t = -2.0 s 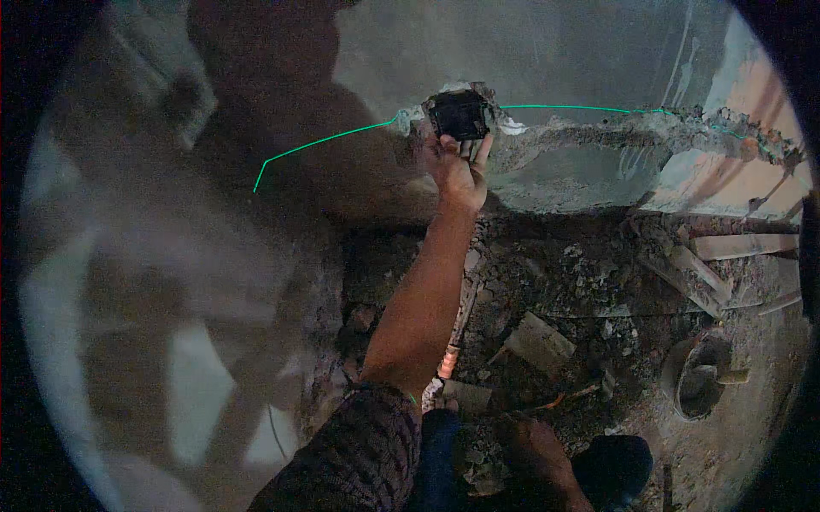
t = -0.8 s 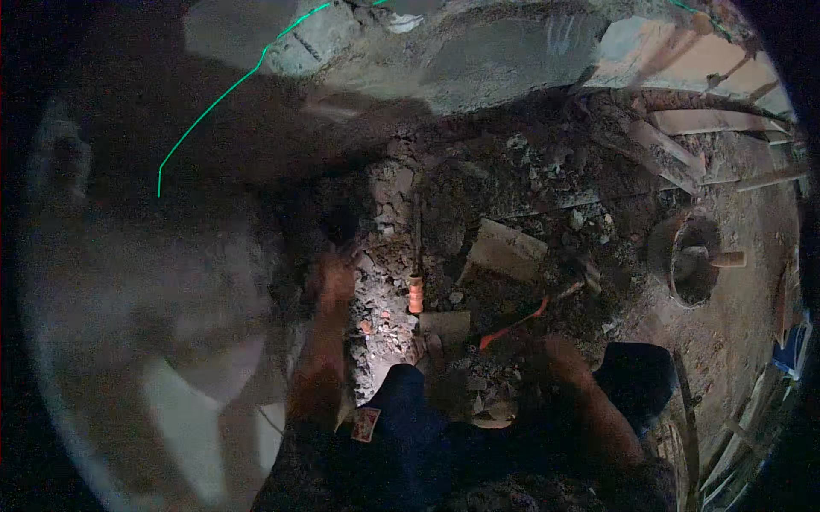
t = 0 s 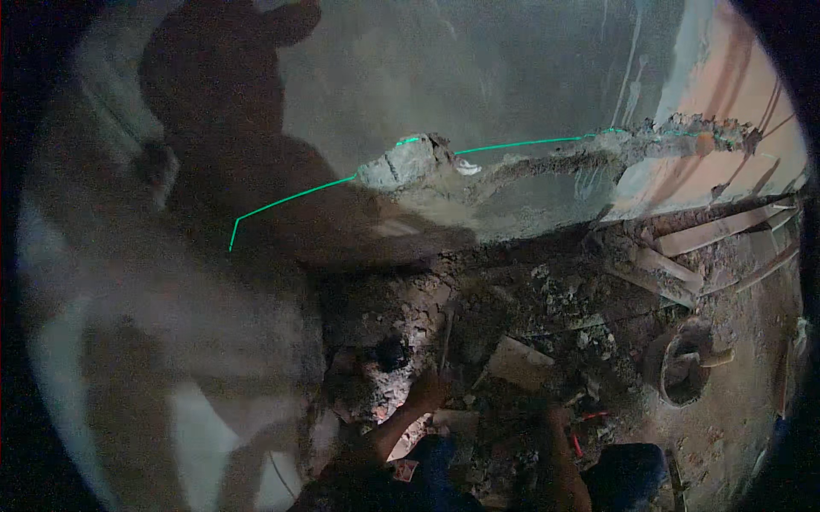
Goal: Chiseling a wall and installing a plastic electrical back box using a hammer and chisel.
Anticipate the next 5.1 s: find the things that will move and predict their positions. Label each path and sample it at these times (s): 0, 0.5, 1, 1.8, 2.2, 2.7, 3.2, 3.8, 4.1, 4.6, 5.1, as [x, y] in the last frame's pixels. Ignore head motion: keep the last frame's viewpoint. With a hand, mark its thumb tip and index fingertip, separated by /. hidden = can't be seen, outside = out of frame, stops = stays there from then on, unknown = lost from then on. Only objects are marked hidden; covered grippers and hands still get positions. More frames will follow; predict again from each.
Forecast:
chisel with orange handle: [443, 361] [503, 283] [512, 238] [516, 235] [514, 223] [538, 247] [534, 215] [537, 202] [537, 200] [510, 235] [498, 232]
steel club hammer: [564, 380] [602, 328] [560, 398] [653, 453] [572, 355] [658, 435] [561, 331] [575, 320] [607, 361] [613, 376] [568, 350]
left hand: [450, 375]/[442, 377] [496, 274]/[509, 289] [501, 220]/[525, 229] [504, 211]/[525, 221] [505, 196]/[526, 206] [520, 219]/[548, 236] [511, 187]/[535, 202] [527, 177]/[542, 193] [522, 178]/[535, 188] [497, 208]/[515, 226] [486, 202]/[506, 217]
right hand: [538, 408]/[547, 402] [578, 392]/[572, 379] [560, 437]/[565, 415] [598, 396]/[599, 372] [572, 382]/[574, 357] [583, 394]/[584, 369] [569, 366]/[572, 340] [576, 368]/[574, 341] [572, 371]/[578, 343] [570, 403]/[576, 375] [552, 384]/[562, 357]

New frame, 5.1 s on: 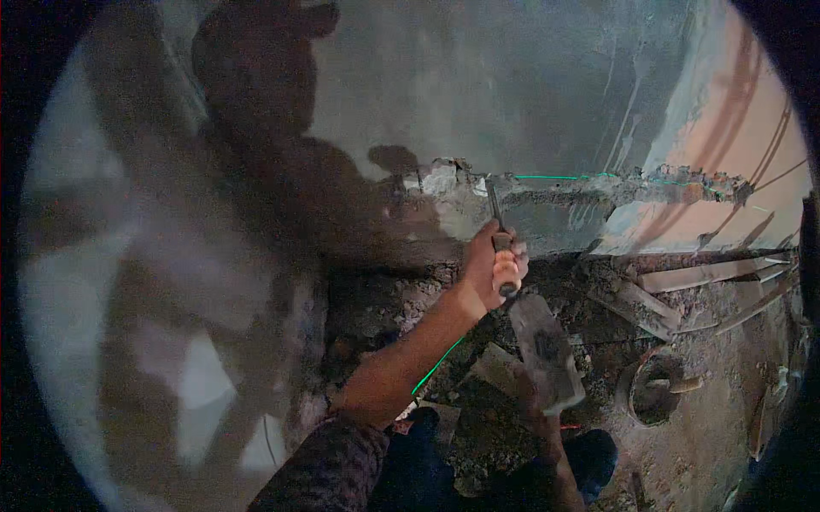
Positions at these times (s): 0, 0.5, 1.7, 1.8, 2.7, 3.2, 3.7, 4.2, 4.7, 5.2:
chisel with orange handle: [501, 241] [489, 226] [516, 238] [525, 251] [543, 221] [536, 235] [574, 241] [578, 236] [567, 225] [570, 215]
steel club hammer: [547, 355] [512, 319] [527, 334] [536, 360] [562, 319] [550, 315] [621, 404] [657, 479] [625, 398] [620, 400]
left hand: [494, 218]/[508, 232] [481, 210]/[500, 223] [515, 219]/[526, 233] [521, 226]/[534, 242] [538, 203]/[551, 216] [531, 218]/[540, 231] [571, 222]/[579, 238] [571, 209]/[584, 225] [563, 204]/[575, 217] [566, 192]/[577, 207]
right hand: [530, 382]/[542, 361] [523, 367]/[535, 349] [528, 371]/[529, 352] [531, 375]/[528, 356] [584, 356]/[564, 340] [562, 357]/[553, 356] [588, 377]/[578, 362] [596, 376]/[591, 364] [577, 369]/[577, 357] [592, 347]/[585, 334]

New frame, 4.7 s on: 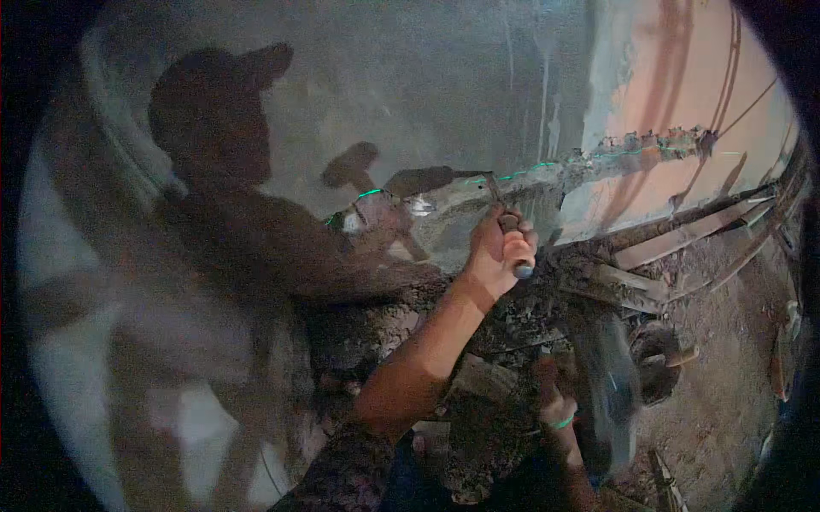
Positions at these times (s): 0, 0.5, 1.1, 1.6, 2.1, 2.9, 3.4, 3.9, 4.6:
chisel with orange handle: [509, 227] [510, 216] [545, 227] [555, 221] [546, 205] [505, 312] [472, 379] [480, 400] [480, 400]
steel club hammer: [605, 390] [603, 391] [631, 382] [664, 429] [589, 285] [574, 303] [547, 372] stops
left hand: [498, 207]/[511, 218] [498, 195]/[512, 207] [532, 206]/[548, 220] [538, 198]/[556, 208] [530, 182]/[547, 194] [515, 318]/[505, 335] [485, 395]/[483, 404] [440, 368]/[433, 361] [378, 378]/[347, 368]
right hand: [546, 370]/[545, 357] [562, 343]/[553, 331] [581, 373]/[572, 364] [578, 347]/[580, 334] [580, 335]/[576, 328] [550, 364]/[543, 361] [546, 396]/[548, 400] [543, 417]/[548, 398] [536, 415]/[544, 394]

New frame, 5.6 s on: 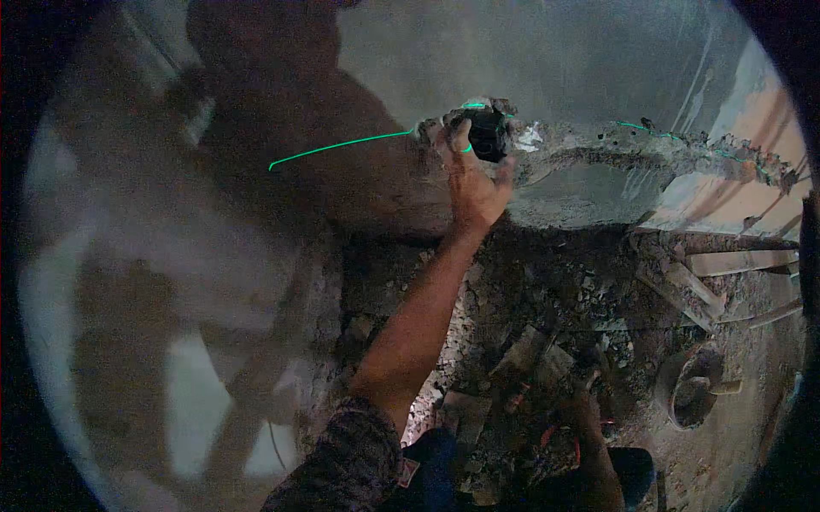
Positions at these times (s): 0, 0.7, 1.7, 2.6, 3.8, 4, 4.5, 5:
left hand: [500, 160]/[463, 119] [499, 143]/[438, 132] [494, 149]/[440, 133] [500, 140]/[444, 126] [505, 140]/[446, 124] [500, 142]/[445, 122] [505, 141]/[441, 123] [497, 139]/[430, 120]
right hand: [562, 405]/[574, 389] [569, 395]/[574, 380] [567, 408]/[577, 399] [569, 403]/[576, 389] [573, 406]/[582, 389] [576, 409]/[582, 391] [558, 406]/[564, 387] [521, 451]/[524, 419]

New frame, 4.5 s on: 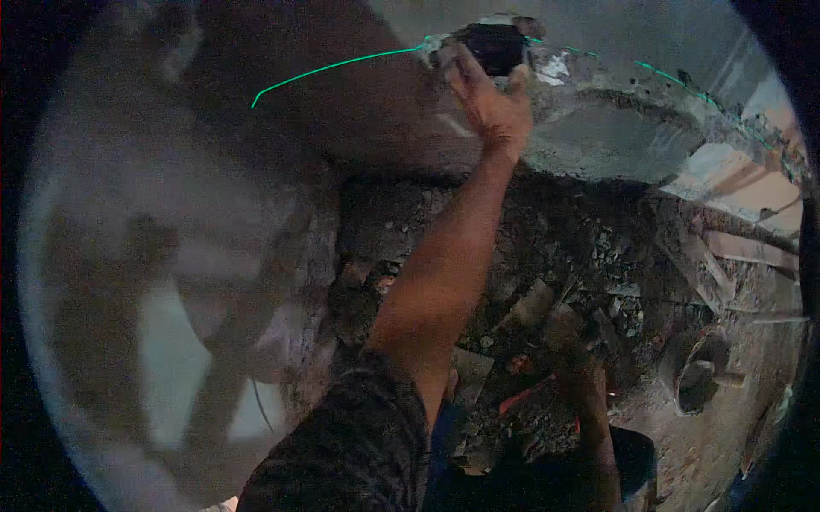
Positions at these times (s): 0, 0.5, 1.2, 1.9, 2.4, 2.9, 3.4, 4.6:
black plastic electrical back box: [492, 49] [479, 49] [474, 48] [482, 52] stops
left hand: [527, 71]/[454, 46] [518, 67]/[442, 43] [508, 66]/[441, 40] [518, 72]/[445, 45] stops
right hand: [563, 372]/[571, 352] [526, 424]/[533, 387] [577, 387]/[581, 359] [586, 367]/[588, 342] stops

